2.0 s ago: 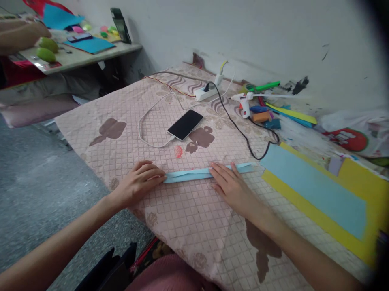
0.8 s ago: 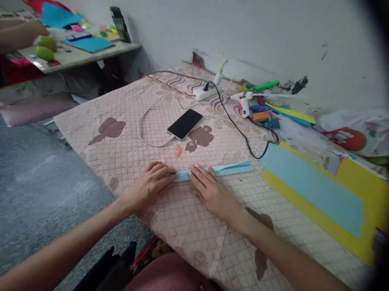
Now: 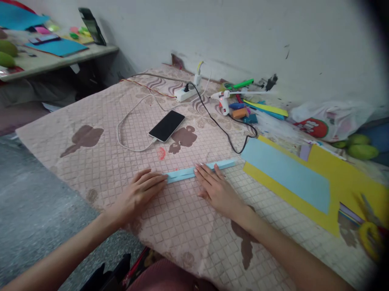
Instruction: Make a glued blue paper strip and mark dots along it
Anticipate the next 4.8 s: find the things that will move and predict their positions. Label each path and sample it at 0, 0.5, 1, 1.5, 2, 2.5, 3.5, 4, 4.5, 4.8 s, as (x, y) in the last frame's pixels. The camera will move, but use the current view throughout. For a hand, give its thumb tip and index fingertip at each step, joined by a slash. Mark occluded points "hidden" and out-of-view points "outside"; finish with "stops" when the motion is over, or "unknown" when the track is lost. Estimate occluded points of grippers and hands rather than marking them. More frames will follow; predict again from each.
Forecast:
left hand: (158, 191)/(170, 186) (158, 192)/(169, 184) (160, 191)/(171, 182) (204, 172)/(205, 160) (213, 173)/(214, 168) (212, 177)/(220, 173) (215, 176)/(220, 174) (214, 179)/(219, 175) (201, 181)/(208, 178) (180, 184)/(188, 179)
right hand: (197, 194)/(194, 172) (209, 190)/(206, 168) (234, 170)/(231, 153) (241, 167)/(238, 155) (251, 170)/(247, 158) (243, 174)/(238, 174) (245, 174)/(233, 166) (224, 194)/(225, 170) (237, 188)/(237, 168) (237, 188)/(236, 169)

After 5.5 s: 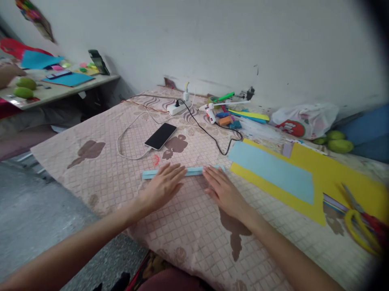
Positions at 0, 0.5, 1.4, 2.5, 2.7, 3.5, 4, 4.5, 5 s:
left hand: (181, 184)/(189, 171) (167, 185)/(173, 173) (182, 177)/(186, 168) (170, 151)/(171, 149) (172, 148)/(173, 150) (183, 130)/(184, 133) (196, 126)/(193, 121) (176, 95)/(174, 102) (194, 120)/(194, 122)
right hand: (207, 190)/(202, 171) (201, 185)/(197, 169) (220, 155)/(220, 156) (197, 133)/(197, 133) (194, 133)/(194, 133) (199, 125)/(199, 126) (201, 123)/(201, 122) (199, 123)/(200, 125) (193, 123)/(191, 119)

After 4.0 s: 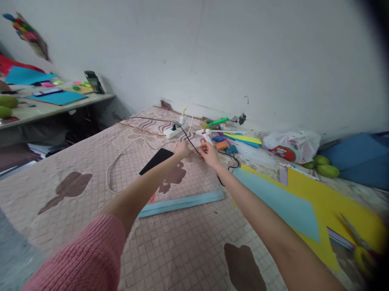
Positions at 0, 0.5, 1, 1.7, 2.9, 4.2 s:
left hand: (194, 152)/(191, 147) (176, 126)/(174, 132) (194, 149)/(193, 151) (166, 145)/(166, 145) (228, 155)/(215, 159) (205, 174)/(206, 171)
right hand: (199, 150)/(199, 148) (198, 151)/(199, 153) (193, 153)/(190, 148) (210, 189)/(204, 188) (235, 174)/(231, 167) (254, 96)/(253, 90)

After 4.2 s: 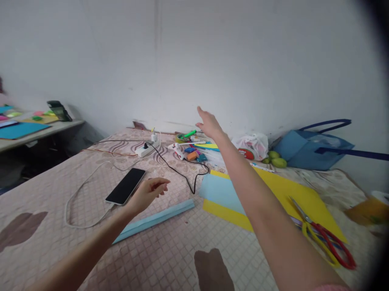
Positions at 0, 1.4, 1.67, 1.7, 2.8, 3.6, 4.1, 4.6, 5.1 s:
folded light blue paper strip: (157, 219) (178, 226) (192, 227) (193, 228) (191, 228) (195, 230) (197, 228) (207, 214) (202, 217)
left hand: (167, 187)/(170, 185) (190, 234)/(198, 225) (206, 238)/(214, 229) (207, 238)/(214, 229) (204, 239)/(213, 230) (204, 242)/(207, 234) (204, 241)/(206, 233) (215, 243)/(214, 237) (215, 237)/(212, 221)
right hand: (197, 116)/(196, 111) (242, 225)/(237, 226) (252, 231)/(241, 226) (250, 233)/(240, 226) (237, 253)/(234, 230) (229, 248)/(224, 234) (225, 246)/(222, 236) (234, 241)/(230, 230) (226, 250)/(221, 241)

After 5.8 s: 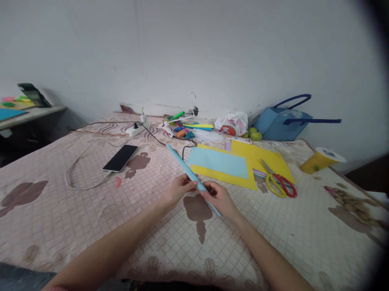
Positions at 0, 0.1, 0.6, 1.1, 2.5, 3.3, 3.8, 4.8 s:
folded light blue paper strip: (193, 178) (193, 178) (195, 180) (196, 181) (200, 190) (152, 161) (145, 162) (140, 160)
white hot glue gun: (166, 127) (166, 127) (166, 127) (166, 127) (166, 127) (166, 127) (164, 127) (166, 160)
left hand: (198, 183)/(198, 180) (198, 183)/(198, 181) (198, 183)/(197, 181) (199, 184)/(199, 183) (200, 186)/(205, 182) (154, 160)/(156, 160) (145, 158)/(149, 158) (143, 158)/(147, 158)
right hand: (202, 192)/(200, 190) (202, 192)/(200, 190) (202, 193)/(200, 191) (204, 188)/(202, 183) (213, 183)/(207, 175) (190, 149)/(188, 149) (165, 133)/(166, 130) (169, 169)/(173, 169)

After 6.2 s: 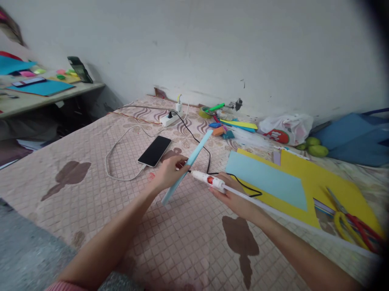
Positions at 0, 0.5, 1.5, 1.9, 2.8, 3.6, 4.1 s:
white hot glue gun: (210, 181) (209, 182) (213, 174) (213, 172) (215, 168) (214, 171) (228, 150)
right hand: (211, 188)/(212, 188) (210, 189)/(212, 190) (215, 182)/(219, 186) (215, 180)/(217, 182) (216, 177)/(218, 179) (215, 179)/(217, 182) (224, 160)/(224, 158)

